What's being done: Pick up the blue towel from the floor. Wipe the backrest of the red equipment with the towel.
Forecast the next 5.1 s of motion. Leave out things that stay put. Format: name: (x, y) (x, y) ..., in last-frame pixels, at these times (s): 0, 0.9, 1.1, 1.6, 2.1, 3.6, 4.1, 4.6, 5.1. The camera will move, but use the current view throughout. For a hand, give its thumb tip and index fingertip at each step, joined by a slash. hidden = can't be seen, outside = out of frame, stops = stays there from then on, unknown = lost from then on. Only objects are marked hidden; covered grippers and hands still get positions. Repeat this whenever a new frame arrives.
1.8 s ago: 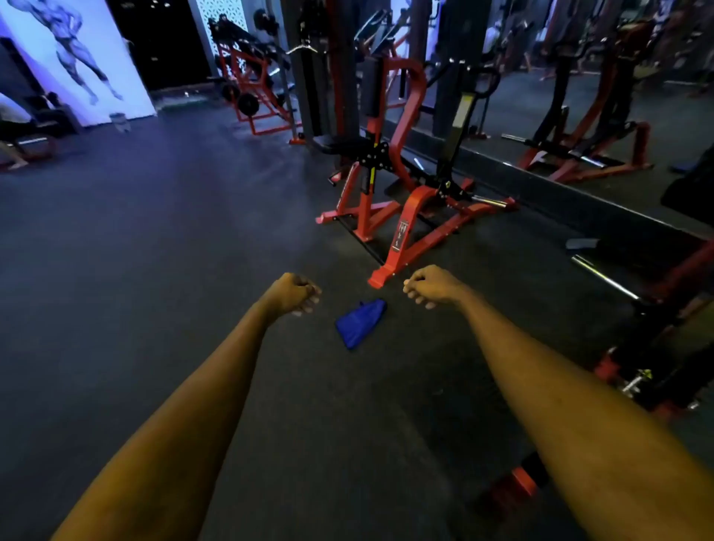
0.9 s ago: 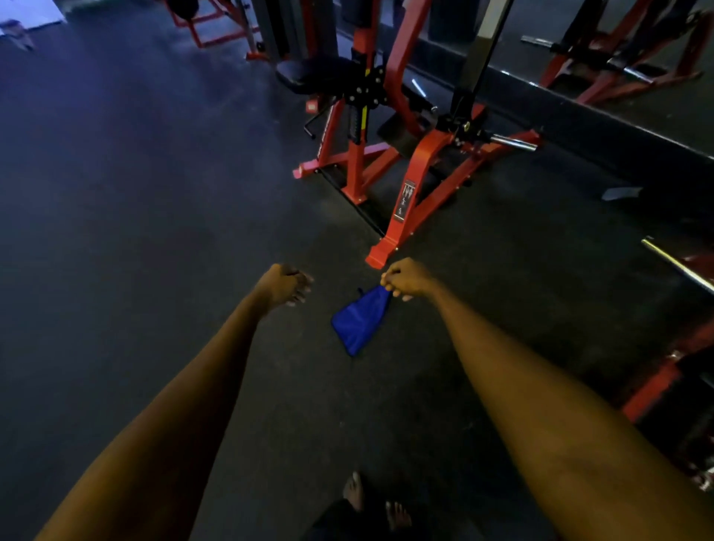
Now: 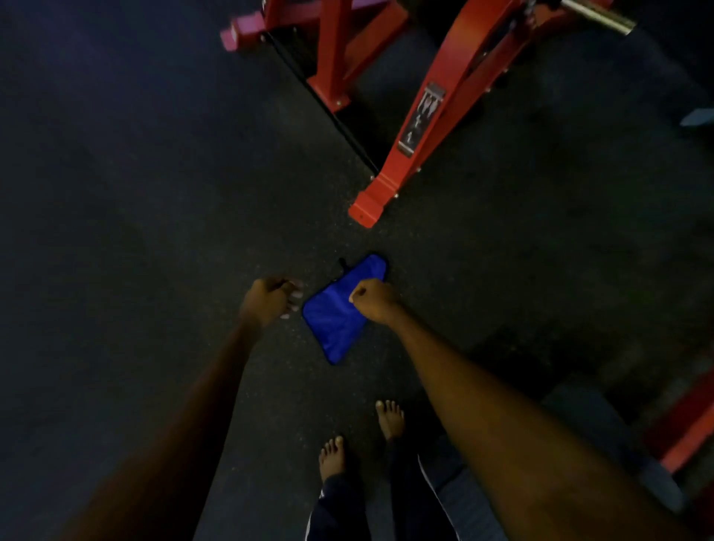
blue towel: (338, 312) (345, 307) (346, 307) (344, 304) (373, 219) hidden hidden hidden hidden
left hand: (287, 286)/(300, 288) (315, 305)/(320, 305) (317, 306)/(322, 305) (318, 299)/(324, 298) (310, 194)/(321, 195) unknown
right hand: (356, 299)/(356, 303) (370, 276)/(389, 259) (370, 276)/(383, 265) (364, 268)/(370, 265) (375, 169)/(383, 168) unknown

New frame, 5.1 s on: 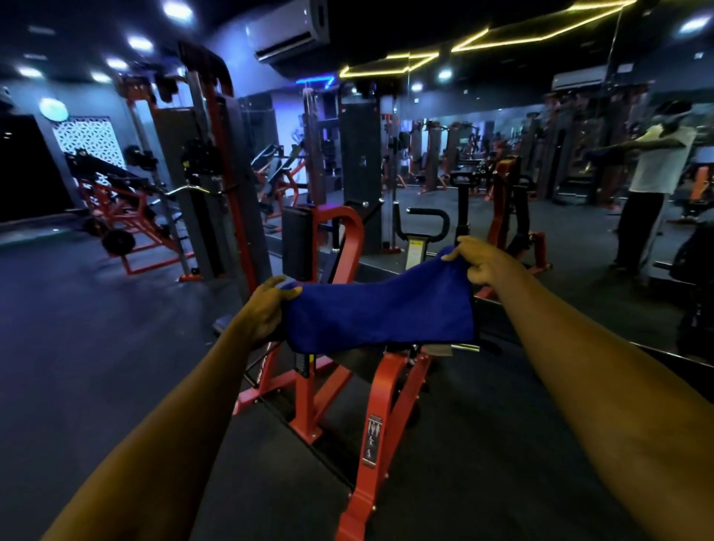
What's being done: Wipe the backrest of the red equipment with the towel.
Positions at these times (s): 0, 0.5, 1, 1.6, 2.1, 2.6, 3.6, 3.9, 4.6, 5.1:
blue towel: (382, 312) (369, 300) (372, 310) (364, 291) (357, 281) (345, 293) (346, 285) (310, 272) (292, 257) (294, 245)
left hand: (303, 294)/(300, 285) (295, 270)/(289, 284) (353, 254)/(352, 276) (339, 273)/(351, 256) (341, 276)/(334, 270) (339, 279)/(329, 264) (279, 286)/(272, 269) (250, 277)/(250, 267) (237, 251)/(241, 240) (252, 235)/(255, 226)
right hand: (442, 262)/(441, 247) (446, 257)/(456, 262) (378, 265)/(381, 270) (373, 268)/(382, 279) (369, 266)/(390, 250) (347, 289)/(355, 264) (338, 272)/(360, 258) (305, 261)/(323, 248) (283, 245)/(300, 237) (287, 235)/(302, 227)

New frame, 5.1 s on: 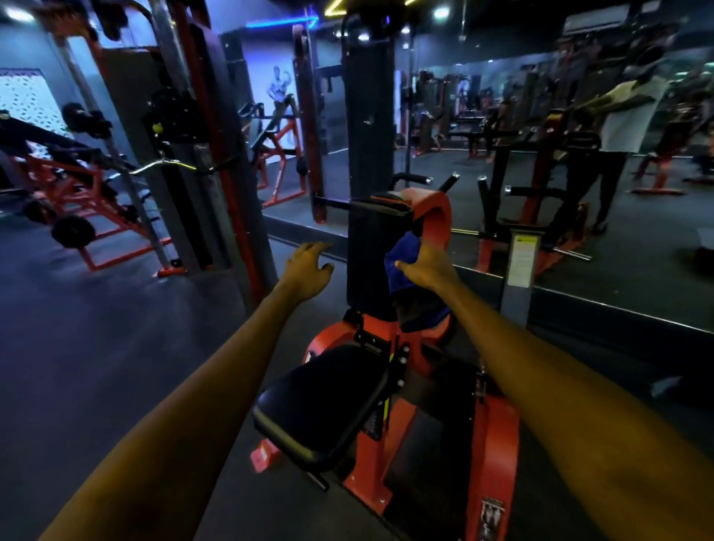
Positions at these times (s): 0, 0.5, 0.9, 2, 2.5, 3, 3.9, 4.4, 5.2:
blue towel: (408, 281) (400, 208) (378, 224) (395, 243) (394, 247) (397, 243) (374, 199) (369, 202) (378, 208)
left hand: (329, 268)/(327, 246) (350, 231)/(359, 208) (358, 222)/(367, 204) (365, 218)/(372, 200) (366, 219)/(371, 199) (366, 219)/(370, 200) (365, 241)/(359, 218) (368, 252)/(356, 222) (366, 248)/(357, 223)
right hand: (399, 264)/(417, 244) (402, 228)/(408, 192) (368, 245)/(380, 210) (378, 250)/(387, 228) (386, 249)/(401, 229) (384, 247)/(396, 227) (365, 204)/(372, 190) (359, 207)/(362, 194) (371, 214)/(371, 194)

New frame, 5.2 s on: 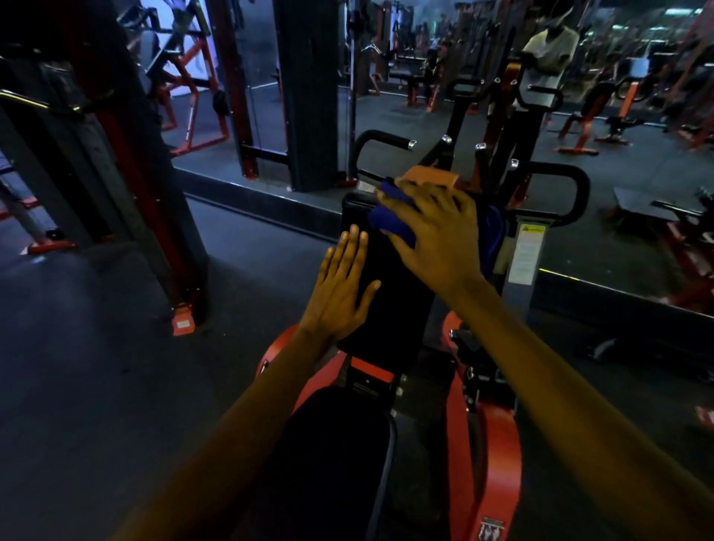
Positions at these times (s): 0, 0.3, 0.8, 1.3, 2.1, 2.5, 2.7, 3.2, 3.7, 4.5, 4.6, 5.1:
blue towel: (402, 218) (441, 264) (437, 292) (438, 302) (443, 273) (443, 286) (434, 299) (437, 325) (430, 311) (397, 313) (393, 320) (399, 324)
left hand: (374, 278)/(357, 236) (367, 269)/(366, 231) (383, 269)/(387, 229) (390, 267)/(397, 229) (388, 265)/(389, 226) (392, 271)/(394, 227) (394, 271)/(395, 228) (365, 298)/(360, 261) (332, 392)/(326, 361) (348, 420)/(337, 397) stops
right hand: (390, 229)/(389, 192) (415, 280)/(425, 247) (415, 302)/(424, 273) (419, 302)/(440, 271) (427, 280)/(447, 253) (429, 285)/(447, 257) (418, 310)/(436, 282) (420, 330)/(426, 302) (398, 312)/(395, 286) (362, 345)/(337, 318) (379, 346)/(349, 309) (370, 354)/(344, 334)

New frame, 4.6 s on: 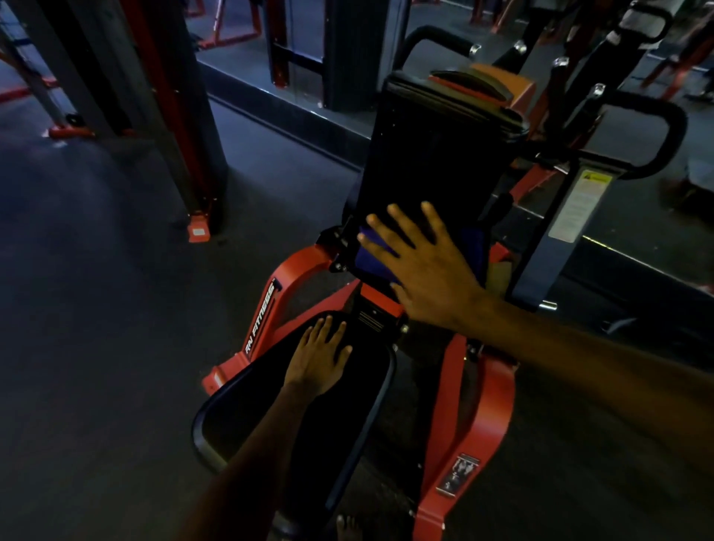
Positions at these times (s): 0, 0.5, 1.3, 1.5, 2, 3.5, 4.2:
blue towel: (418, 248) (424, 253) (393, 247) (390, 237) (388, 230) (380, 211) (390, 206)
right hand: (396, 275)/(370, 227) (385, 281)/(359, 256) (361, 274)/(339, 250) (361, 258)/(341, 229) (352, 256)/(337, 230) (341, 239)/(337, 221) (346, 241)/(340, 216)

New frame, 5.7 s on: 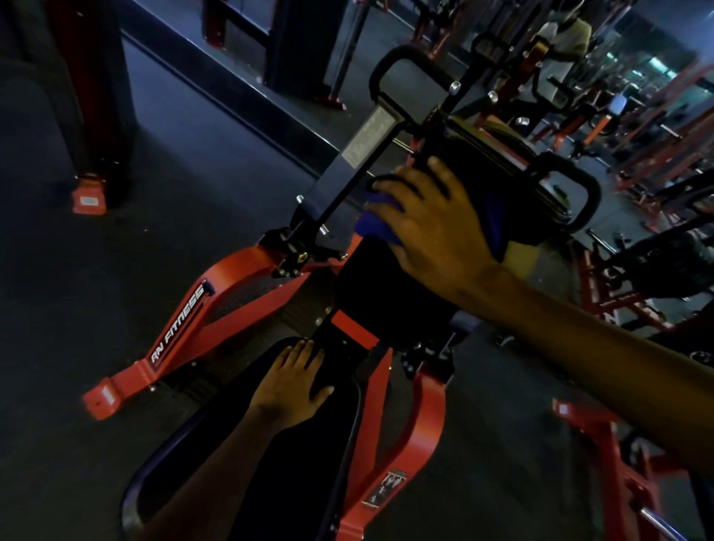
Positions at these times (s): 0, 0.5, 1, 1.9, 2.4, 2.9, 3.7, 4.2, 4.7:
blue towel: (430, 220) (456, 215) (467, 200) (504, 194) (510, 204) (513, 212) (514, 244) (533, 238) (490, 285)
left hand: (331, 387)/(316, 359) (374, 318)/(338, 266) (380, 315)/(345, 264) (400, 285)/(380, 231) (410, 279)/(399, 221) (411, 276)/(404, 219) (380, 265)/(407, 214) (438, 243)/(459, 196) (443, 246)/(458, 195)
right hand: (405, 237)/(388, 191) (423, 230)/(412, 179) (421, 217)/(416, 168) (467, 202)/(473, 155) (474, 210)/(484, 163) (486, 212)/(500, 169) (487, 243)/(506, 205) (510, 237)/(549, 203) (476, 282)/(508, 253)

